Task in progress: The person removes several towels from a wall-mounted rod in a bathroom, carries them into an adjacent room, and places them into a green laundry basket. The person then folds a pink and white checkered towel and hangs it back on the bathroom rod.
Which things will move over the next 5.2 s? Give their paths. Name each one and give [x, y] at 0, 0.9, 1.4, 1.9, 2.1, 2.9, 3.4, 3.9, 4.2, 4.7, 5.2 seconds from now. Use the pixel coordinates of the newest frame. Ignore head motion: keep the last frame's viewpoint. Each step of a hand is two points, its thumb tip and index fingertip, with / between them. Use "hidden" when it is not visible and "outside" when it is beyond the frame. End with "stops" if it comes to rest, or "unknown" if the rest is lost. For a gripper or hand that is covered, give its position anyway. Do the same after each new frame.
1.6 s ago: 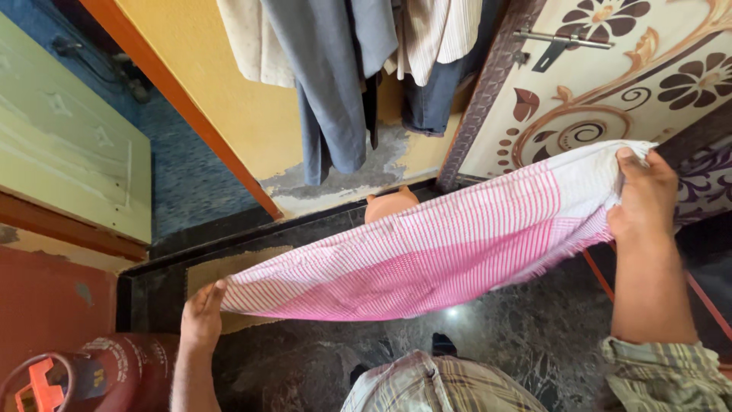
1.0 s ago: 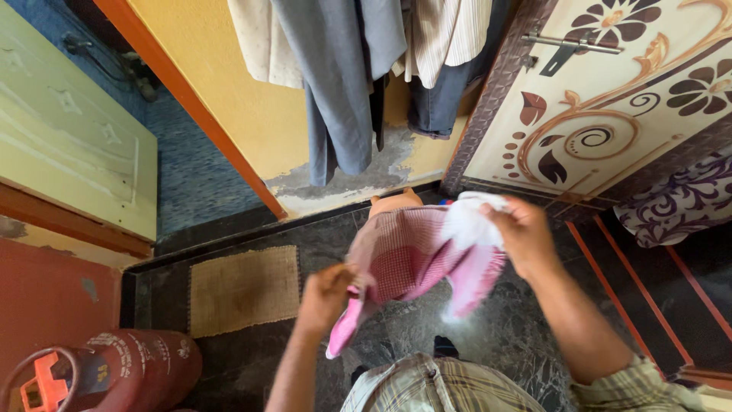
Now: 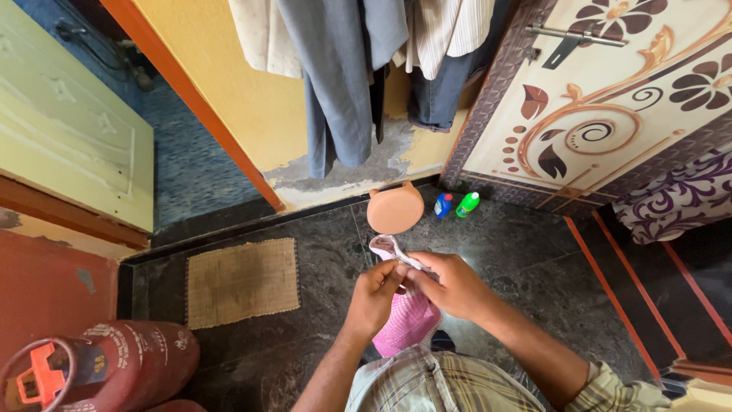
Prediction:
pink and white checkered towel: [405, 311] [406, 276] [425, 272] [422, 247] [411, 239] [391, 263] [402, 258] [403, 242] [409, 254] [405, 260] [407, 291]
left hand: [403, 268]/[411, 273] [369, 269]/[376, 256] [353, 283]/[347, 273] [325, 256]/[314, 253] [324, 254]/[313, 231] [331, 239]/[327, 229] [315, 242]/[311, 228] [379, 251]/[372, 225] [396, 252]/[389, 223] [395, 271]/[398, 237] [406, 288]/[385, 234]
right hand: [411, 278]/[405, 257] [459, 238]/[444, 236] [499, 217]/[486, 214] [516, 209]/[503, 205] [512, 209]/[504, 204] [489, 228]/[482, 220] [481, 236]/[476, 229] [412, 240]/[409, 230] [411, 250]/[411, 226] [412, 266]/[410, 224] [420, 268]/[413, 254]

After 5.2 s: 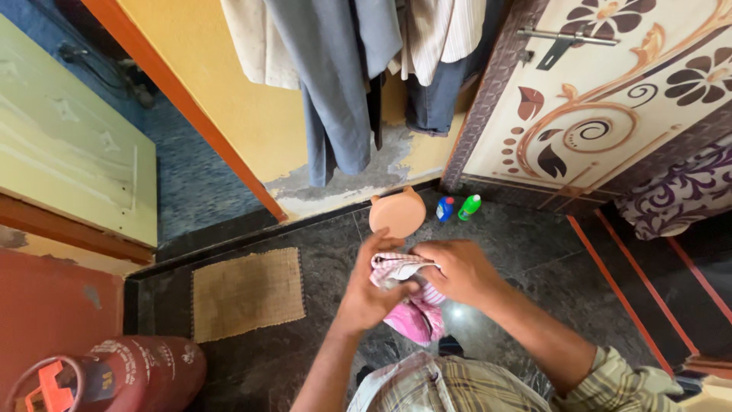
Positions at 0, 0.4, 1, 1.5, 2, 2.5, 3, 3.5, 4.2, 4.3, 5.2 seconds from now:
pink and white checkered towel: [409, 292] [422, 290] [419, 258] [375, 243] [402, 239] [374, 269] [387, 267] [358, 264] [268, 266] [255, 256] [151, 174]
left hand: [409, 289]/[385, 236] [388, 290]/[380, 256] [400, 257]/[401, 242] [344, 215]/[337, 189] [379, 290]/[384, 271] [364, 252]/[357, 235] [363, 293]/[355, 271] [323, 270]/[323, 253] [225, 259]/[217, 248] [209, 251]/[202, 240] [116, 184]/[95, 173]
right hand: [422, 268]/[414, 254] [452, 249]/[420, 238] [440, 255]/[424, 218] [400, 270]/[388, 234] [417, 194]/[410, 184] [423, 239]/[398, 231] [403, 243]/[413, 199] [390, 247]/[397, 228] [292, 258]/[291, 239] [281, 248]/[280, 230] [172, 164]/[169, 152]

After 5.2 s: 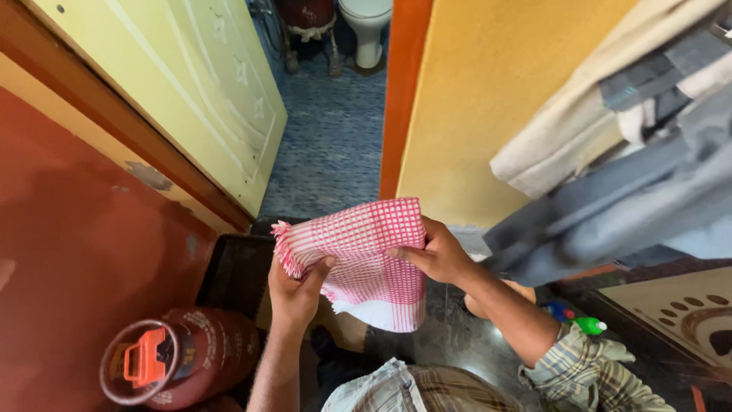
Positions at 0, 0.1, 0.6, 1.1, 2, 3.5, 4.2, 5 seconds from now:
pink and white checkered towel: [366, 257] [354, 244] [282, 150] [272, 101] [255, 11] outside outside outside
left hand: [332, 258]/[316, 235] [318, 240]/[303, 217] [254, 144]/[243, 118] [245, 78]/[241, 68] [250, 39]/[256, 14] outside outside outside
right hand: [390, 254]/[387, 233] [378, 237]/[375, 215] [310, 149]/[317, 137] [301, 97]/[306, 87] [246, 40]/outside outside outside outside

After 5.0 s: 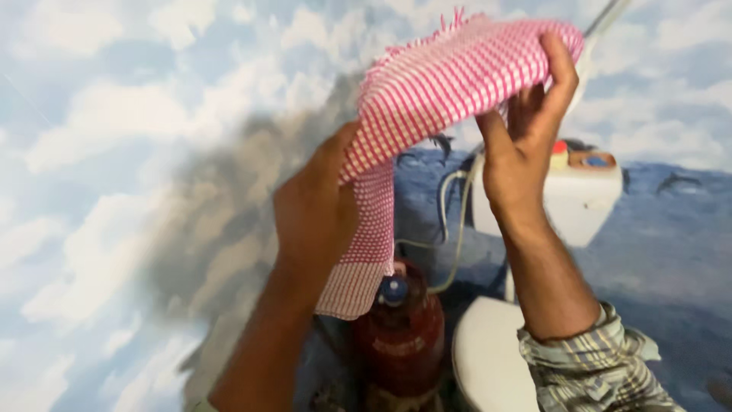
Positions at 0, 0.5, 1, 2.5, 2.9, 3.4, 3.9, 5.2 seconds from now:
pink and white checkered towel: [406, 120] outside outside outside outside outside outside [203, 135]
right hand: [477, 100]/[551, 48] outside outside outside outside outside outside [386, 276]/[381, 226]

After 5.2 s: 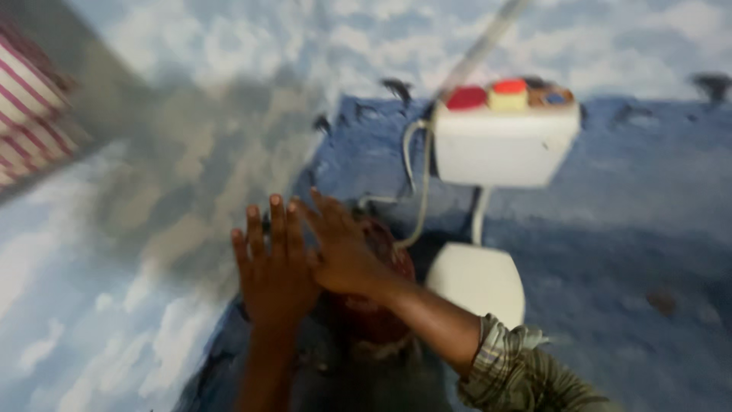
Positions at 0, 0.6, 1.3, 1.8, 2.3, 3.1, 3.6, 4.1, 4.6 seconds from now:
left hand: [310, 244]/[287, 206] outside/[425, 378] outside outside outside outside unknown
right hand: [309, 249]/[296, 198] outside/[447, 378] outside outside outside outside unknown

